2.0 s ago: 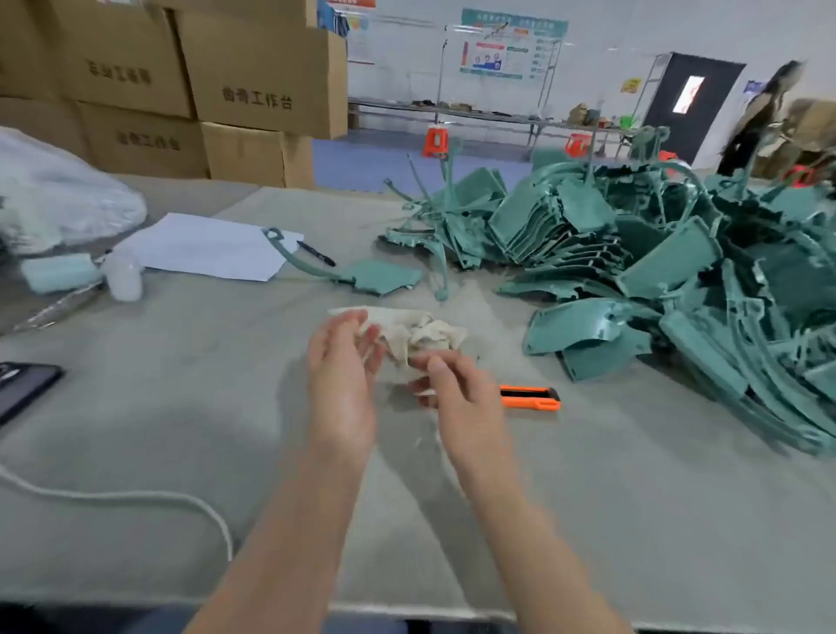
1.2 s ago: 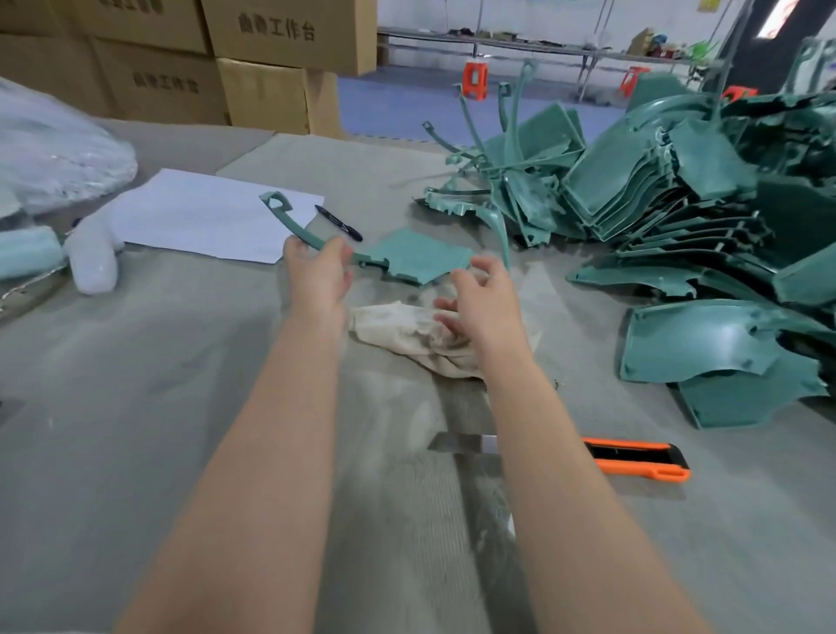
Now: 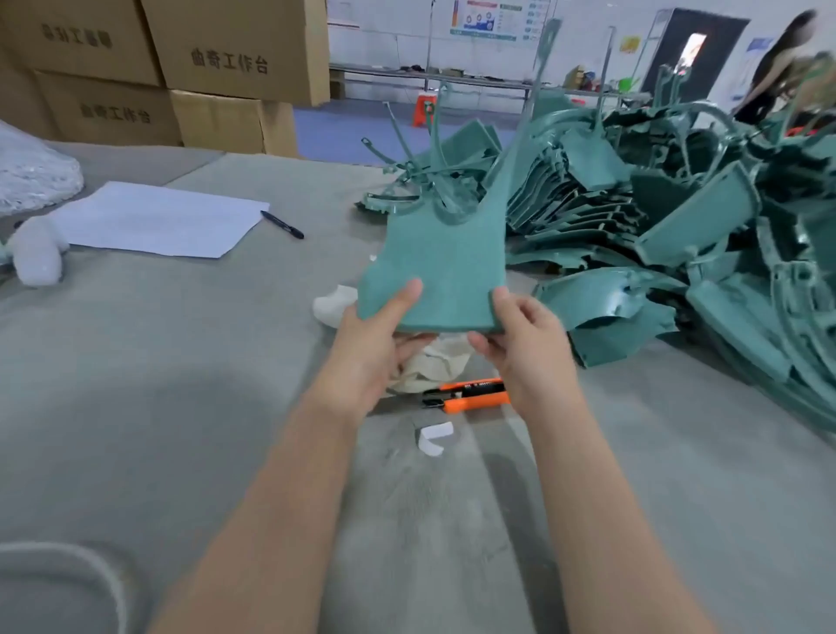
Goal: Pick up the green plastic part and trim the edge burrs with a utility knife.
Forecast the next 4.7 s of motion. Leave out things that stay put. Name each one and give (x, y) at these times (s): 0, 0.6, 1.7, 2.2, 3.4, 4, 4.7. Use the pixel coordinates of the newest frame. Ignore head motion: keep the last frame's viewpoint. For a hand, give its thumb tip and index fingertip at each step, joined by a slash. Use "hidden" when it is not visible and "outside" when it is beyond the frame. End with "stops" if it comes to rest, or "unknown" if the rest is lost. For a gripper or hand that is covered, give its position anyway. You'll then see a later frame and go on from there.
green plastic part with long curved arm: (444, 261) (367, 253) (306, 239) (329, 244) (393, 309) (401, 320) (399, 300)
orange utility knife: (470, 395) (465, 393) (540, 352) (525, 322) (561, 292) (551, 296) (486, 313)
crumpled beige cloth: (431, 363) (431, 363) (399, 332) (415, 334) stops
left hand: (421, 280)/(419, 270) (336, 283)/(342, 280) (297, 273)/(299, 265) (313, 276)/(324, 270) (337, 317)/(355, 314) (344, 327)/(364, 319) (352, 319)/(364, 309)
right hand: (495, 287)/(483, 303) (459, 409)/(479, 390) (498, 352)/(512, 370) (510, 295)/(518, 275) (566, 262)/(545, 317) (551, 266)/(544, 331) (465, 292)/(490, 347)

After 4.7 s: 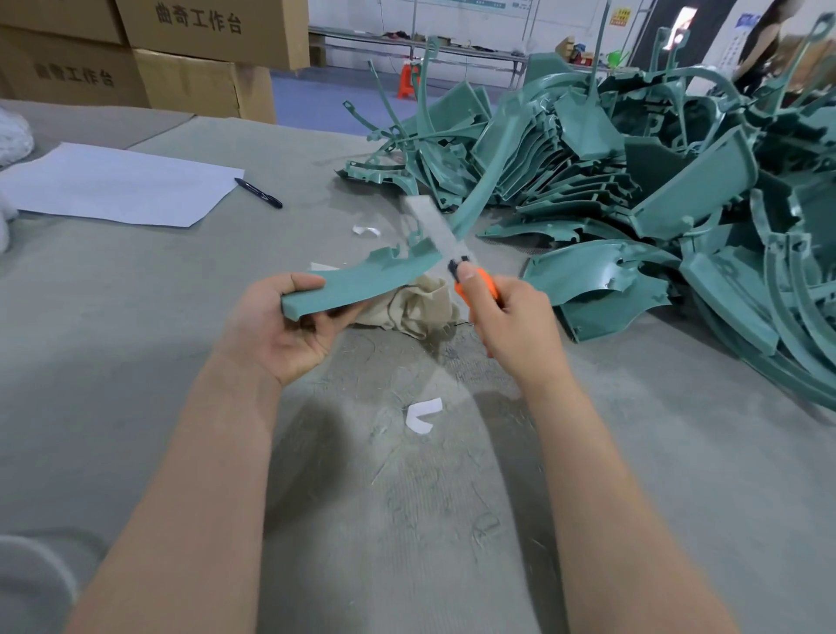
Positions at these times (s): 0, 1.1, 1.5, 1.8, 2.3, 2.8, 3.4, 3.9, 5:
green plastic part with long curved arm: (385, 272) (388, 244) (378, 243) (377, 239) (364, 241) (371, 230) (412, 267) (385, 272) (398, 299)
orange utility knife: (478, 285) (471, 284) (444, 292) (439, 296) (448, 281) (406, 295) (531, 278) (516, 282) (578, 268)
left hand: (334, 292)/(347, 282) (354, 271)/(347, 272) (343, 271)/(343, 260) (343, 270)/(348, 256) (340, 271)/(351, 254) (339, 263)/(348, 254) (374, 283)/(394, 277) (340, 289)/(370, 281) (357, 290)/(371, 279)
right hand: (456, 263)/(481, 323) (466, 255)/(474, 320) (438, 260)/(458, 324) (425, 267)/(444, 332) (422, 293)/(426, 290) (406, 279)/(417, 331) (524, 255)/(532, 313) (504, 264)/(525, 313) (534, 271)/(524, 277)

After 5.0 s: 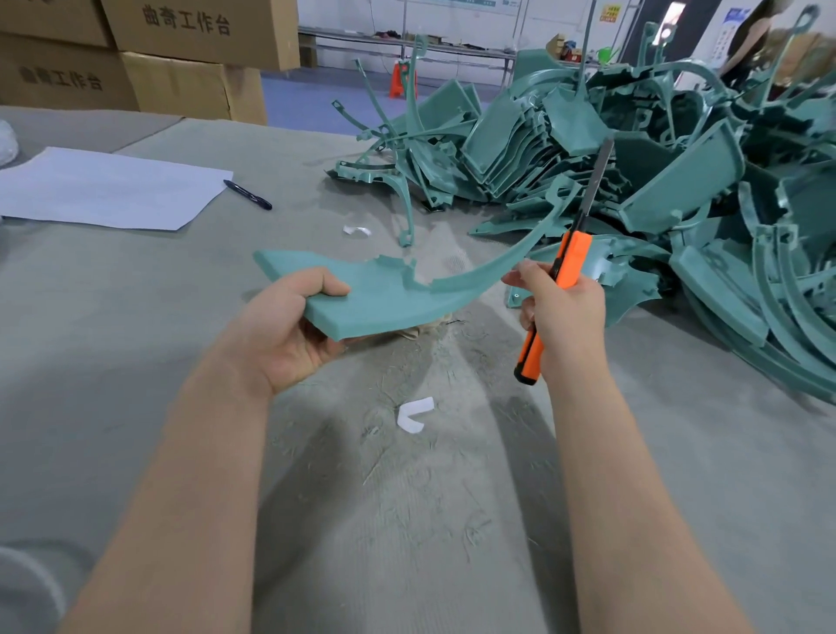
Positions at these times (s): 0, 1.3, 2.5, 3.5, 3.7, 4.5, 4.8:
green plastic part with long curved arm: (389, 298) (388, 309) (305, 220) (377, 268) (357, 274) stops
orange utility knife: (568, 264) (592, 264) (505, 284) (475, 293) (423, 304) (478, 299) (472, 300)
left hand: (347, 290)/(362, 279) (347, 294)/(363, 285) (292, 217)/(304, 221) (381, 259)/(397, 270) (362, 259)/(377, 270) (357, 258)/(368, 269) (358, 256)/(370, 266)
right hand: (524, 268)/(515, 273) (548, 242)/(538, 255) (490, 239)/(484, 280) (474, 250)/(468, 304) (423, 262)/(429, 322) (479, 259)/(484, 314) (474, 258)/(480, 317)

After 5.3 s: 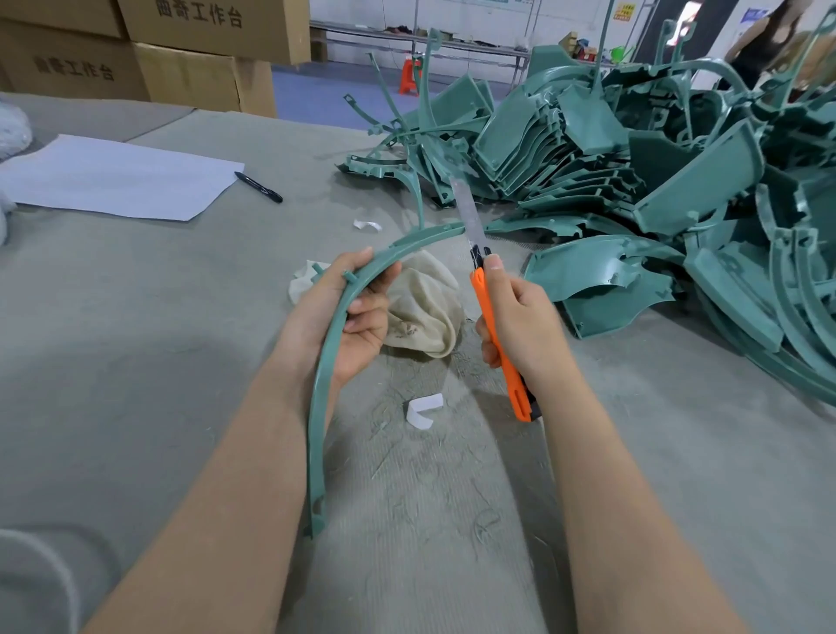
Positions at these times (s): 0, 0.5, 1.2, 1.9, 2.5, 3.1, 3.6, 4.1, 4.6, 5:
green plastic part with long curved arm: (370, 268) (366, 268) (356, 258) (352, 267) (406, 270) (424, 283) (411, 274) (409, 268) (354, 272) (355, 277)
orange utility knife: (485, 297) (497, 286) (470, 278) (507, 277) (550, 274) (541, 277) (538, 286) (552, 280) (479, 306) (458, 318)
left hand: (377, 254)/(387, 264) (371, 253)/(383, 264) (357, 247)/(372, 255) (359, 251)/(370, 264) (398, 261)/(408, 274) (419, 274)/(423, 287) (403, 265)/(411, 276) (397, 262)/(408, 269) (361, 255)/(372, 265) (368, 261)/(376, 267)
right hand: (488, 254)/(495, 312) (506, 247)/(485, 289) (456, 271)/(462, 243) (493, 261)/(492, 255) (516, 255)/(500, 273) (507, 282)/(503, 300) (500, 289)/(499, 286) (518, 258)/(516, 285) (481, 268)/(473, 301) (456, 269)/(452, 314)

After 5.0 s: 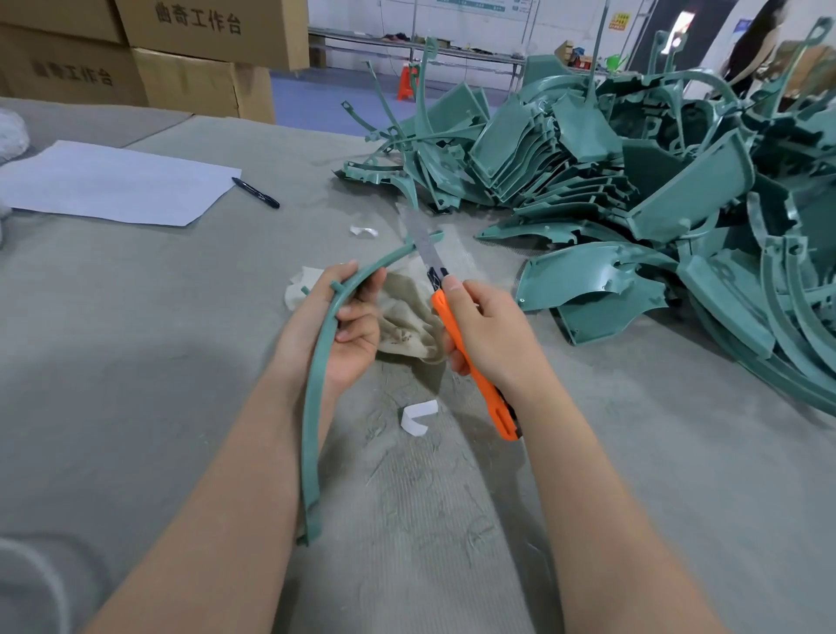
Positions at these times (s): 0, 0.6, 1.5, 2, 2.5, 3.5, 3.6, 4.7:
green plastic part with long curved arm: (350, 284) (330, 312) (343, 288) (345, 287) (351, 287) (357, 290) (356, 290) (337, 274)
orange utility knife: (452, 324) (388, 343) (436, 333) (434, 328) (438, 331) (437, 327) (442, 326) (411, 318)
left hand: (363, 268)/(370, 274) (345, 281)/(357, 277) (359, 268)/(363, 277) (358, 269)/(362, 277) (364, 266)/(370, 277) (366, 272)/(373, 280) (367, 269)/(378, 281) (334, 250)/(352, 257)
right hand: (450, 276)/(446, 320) (377, 307)/(384, 346) (426, 286)/(436, 334) (424, 284)/(430, 329) (427, 284)/(432, 332) (426, 284)/(432, 330) (436, 282)/(441, 325) (399, 280)/(404, 320)

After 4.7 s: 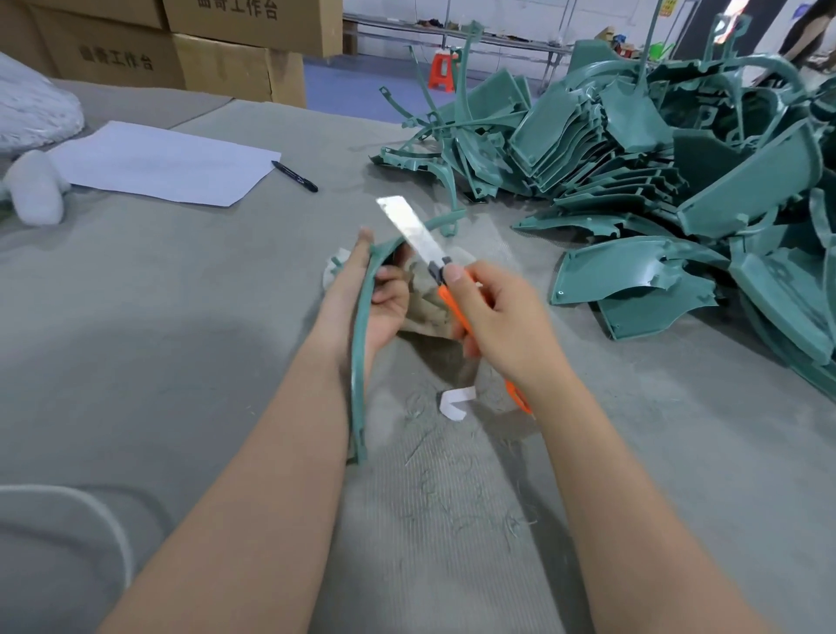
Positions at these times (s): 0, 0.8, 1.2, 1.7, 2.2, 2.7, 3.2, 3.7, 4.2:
green plastic part with long curved arm: (379, 256) (366, 264) (374, 256) (374, 249) (374, 239) (371, 241) (374, 240) (361, 234) (467, 274)
orange utility knife: (453, 303) (425, 305) (402, 338) (397, 341) (410, 342) (412, 360) (415, 368) (410, 409) (515, 258)
left hand: (377, 233)/(396, 240) (368, 244)/(375, 255) (363, 243)/(387, 254) (358, 242)/(378, 251) (360, 234)/(368, 244) (361, 229)/(369, 235) (369, 229)/(373, 234) (356, 227)/(357, 232) (454, 222)/(461, 267)
right hand: (443, 264)/(447, 304) (407, 268)/(419, 309) (377, 307)/(397, 340) (372, 313)/(389, 344) (383, 309)/(405, 344) (390, 340)/(405, 368) (389, 348)/(406, 375) (386, 393)/(404, 422) (473, 262)/(495, 235)

